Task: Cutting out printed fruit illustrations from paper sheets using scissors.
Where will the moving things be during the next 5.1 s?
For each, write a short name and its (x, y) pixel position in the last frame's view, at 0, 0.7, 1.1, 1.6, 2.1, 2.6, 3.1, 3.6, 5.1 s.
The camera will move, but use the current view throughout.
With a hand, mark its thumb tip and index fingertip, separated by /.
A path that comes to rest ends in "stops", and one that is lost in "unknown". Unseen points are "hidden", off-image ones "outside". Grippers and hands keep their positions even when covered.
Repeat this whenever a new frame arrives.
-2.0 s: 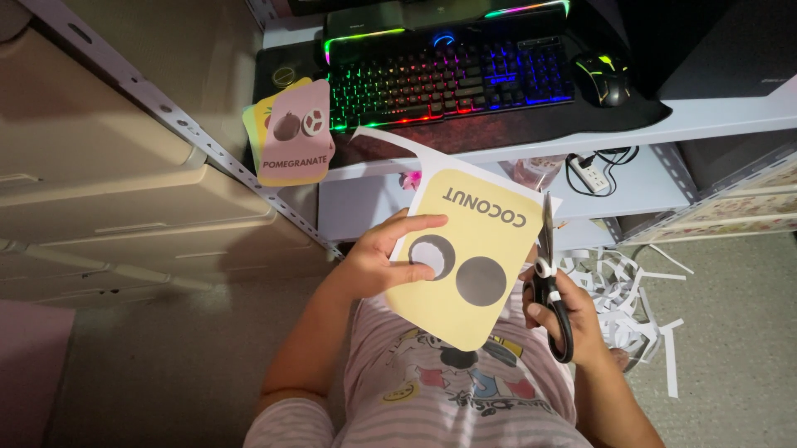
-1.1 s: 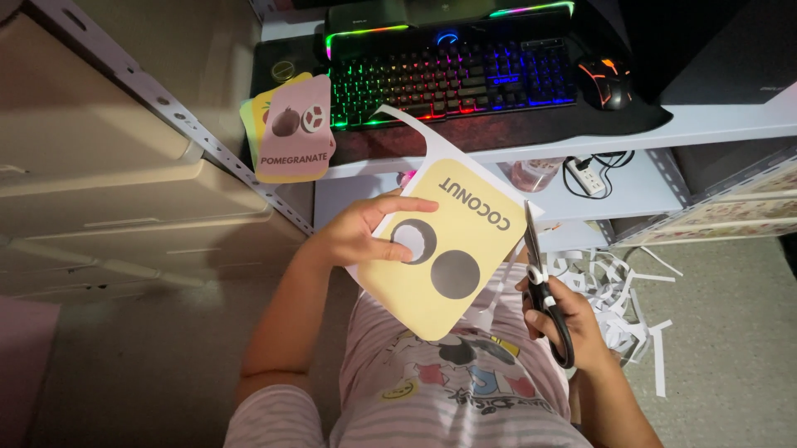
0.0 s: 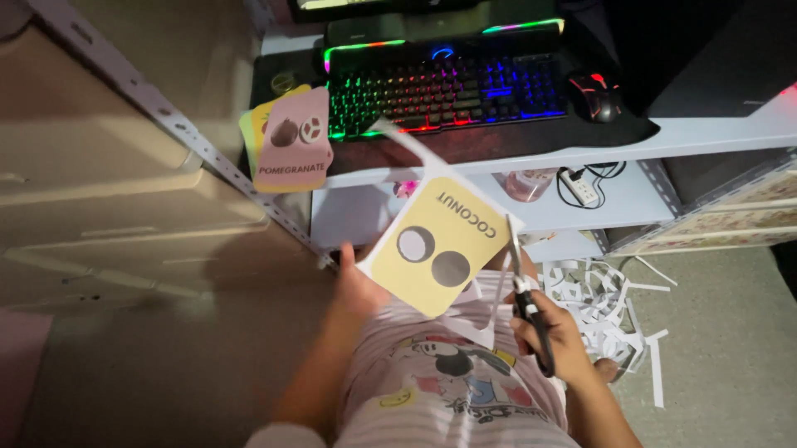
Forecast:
yellow coconut flashcard: (437, 246) (456, 215) (471, 230) (478, 232) (475, 230) (473, 226) (474, 227) (482, 238) (485, 255)
black-handled scissors: (521, 285) (532, 291) (545, 288) (552, 287) (552, 292) (552, 294) (551, 293) (556, 293) (566, 298)
left hand: (347, 240)/(396, 220) (422, 258)/(415, 231) (434, 276)/(426, 247) (442, 274)/(435, 244) (438, 267)/(432, 236) (431, 261)/(426, 230) (431, 261)/(428, 229) (433, 267)/(432, 239) (437, 281)/(438, 252)
right hand: (511, 322)/(507, 307) (515, 324)/(510, 304) (530, 327)/(518, 296) (539, 326)/(525, 294) (540, 329)/(528, 299) (540, 332)/(528, 303) (538, 330)/(528, 307) (539, 328)/(531, 303) (538, 318)/(536, 308)

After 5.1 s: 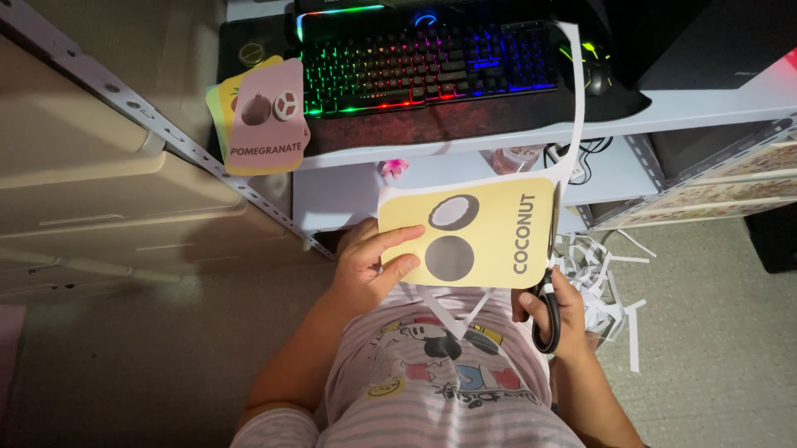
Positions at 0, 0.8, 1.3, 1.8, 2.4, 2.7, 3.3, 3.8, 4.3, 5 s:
yellow coconut flashcard: (466, 233) (466, 206) (442, 201) hidden hidden hidden (428, 197) (422, 185) (424, 185) (423, 177)
black-handled scissors: (548, 274) (505, 260) (524, 254) (531, 252) (530, 252) (527, 255) (519, 261) (514, 265) (515, 266) (514, 271)
left hand: (417, 261)/(418, 231) (446, 249)/(418, 207) (457, 260)/(434, 220) unknown
right hand: (521, 294)/(518, 285) (476, 288)/(477, 282) (502, 294)/(498, 269) (506, 291)/(503, 269) (506, 289)/(503, 271) (506, 291)/(501, 269) (500, 297)/(495, 269) (499, 302)/(491, 277) (502, 304)/(492, 277) (501, 310)/(493, 285)

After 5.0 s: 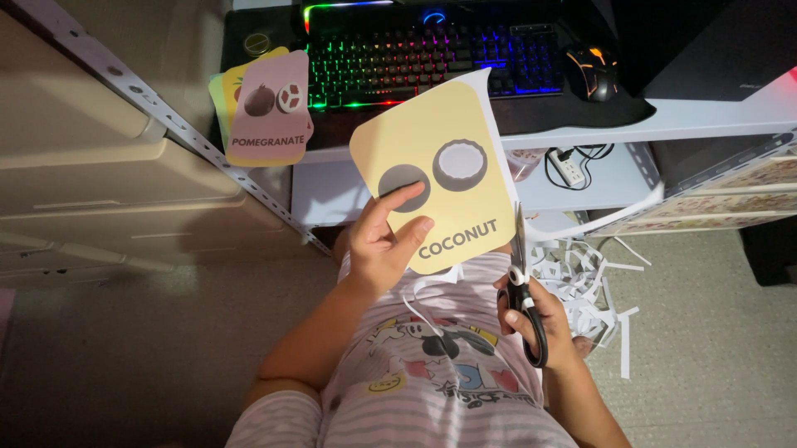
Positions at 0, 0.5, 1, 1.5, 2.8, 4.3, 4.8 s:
yellow coconut flashcard: (432, 178) (435, 172) (437, 173) (452, 185) (459, 219) (475, 233) (482, 246)
black-handled scissors: (518, 276) (514, 279) (515, 281) (518, 278) (522, 289) (533, 276) (540, 272)
left hand: (427, 222)/(414, 191) (422, 214)/(414, 181) (422, 213)/(417, 179) (433, 225)/(432, 191) (437, 250)/(441, 203) (452, 268)/(458, 212) (458, 276)/(467, 220)
right hand: (504, 314)/(496, 289) (505, 314)/(497, 292) (504, 316)/(498, 296) (504, 314)/(496, 289) (498, 323)/(497, 282) (502, 307)/(506, 284) (509, 306)/(515, 264)

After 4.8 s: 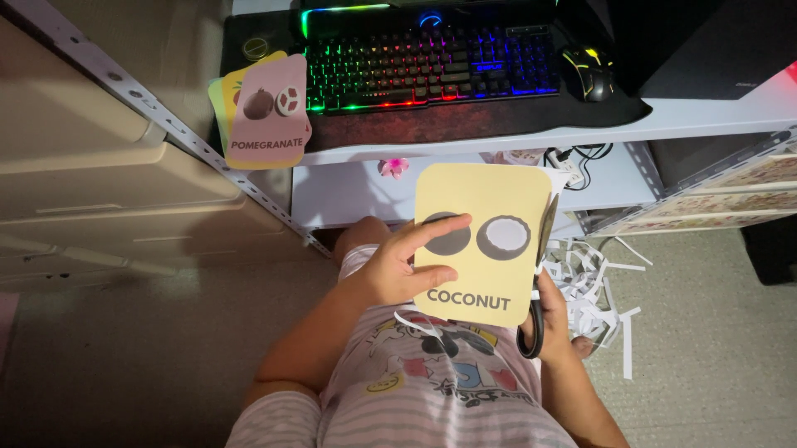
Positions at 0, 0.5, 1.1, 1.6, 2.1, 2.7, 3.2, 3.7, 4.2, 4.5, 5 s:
yellow coconut flashcard: (479, 244) (478, 244) (482, 257) (477, 256) (474, 267) (472, 267) (464, 259) (455, 256) (456, 261) (456, 261) (448, 256)
left hand: (456, 274)/(464, 218) (456, 277)/(464, 221) (460, 285)/(470, 230) (454, 280)/(466, 230) (445, 285)/(466, 244) (445, 285)/(466, 243) (437, 273)/(457, 240) (432, 261)/(455, 235) (434, 264)/(457, 239) (434, 265)/(457, 240) (428, 257)/(452, 238)
right hand: (507, 305)/(513, 263) (507, 302)/(510, 263) (513, 299)/(516, 257) (510, 297)/(516, 259) (525, 302)/(530, 258) (521, 304)/(520, 269) (523, 312)/(518, 285) (525, 317)/(519, 289) (526, 325)/(515, 289) (529, 323)/(519, 290) (528, 324)/(521, 295)

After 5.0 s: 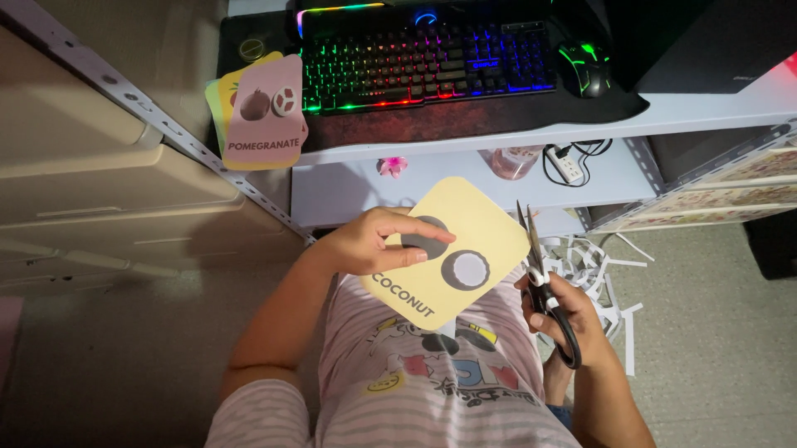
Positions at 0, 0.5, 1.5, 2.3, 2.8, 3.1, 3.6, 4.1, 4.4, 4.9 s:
yellow coconut flashcard: (445, 254) (434, 248) (427, 242) (434, 248) (438, 252) stops
left hand: (425, 255)/(449, 236) (421, 245)/(445, 232) (420, 239)/(442, 234) (423, 247)/(447, 240) (428, 253)/(452, 248) stops
right hand: (527, 321)/(520, 293) (534, 321)/(531, 297) (529, 330)/(521, 309) (530, 329)/(519, 306) (529, 328)/(517, 306) (531, 330)/(520, 307) (539, 338)/(543, 291) (531, 330)/(520, 305) (531, 330)/(521, 307) (532, 330)/(527, 312)

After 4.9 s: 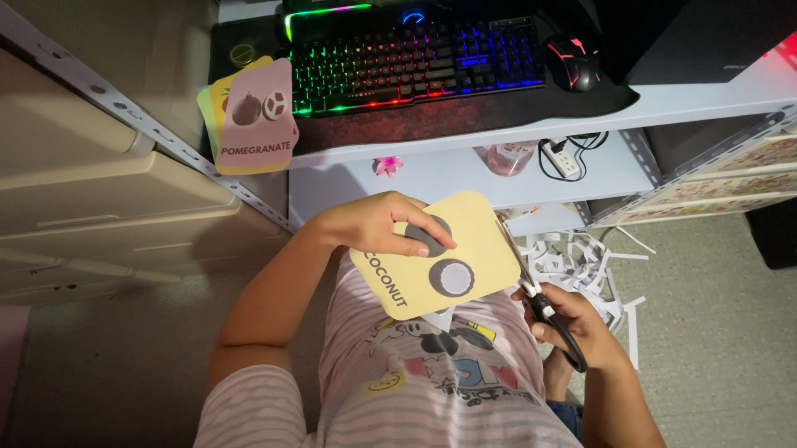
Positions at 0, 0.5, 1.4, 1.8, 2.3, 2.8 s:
black-handled scissors: (530, 287) (528, 285) (530, 285) (532, 286) (530, 284) (521, 268)
right hand: (531, 327)/(526, 309) (529, 324)/(519, 304) (525, 320)/(523, 313) (528, 323)/(527, 315) (526, 320)/(522, 310) (517, 305)/(512, 296)

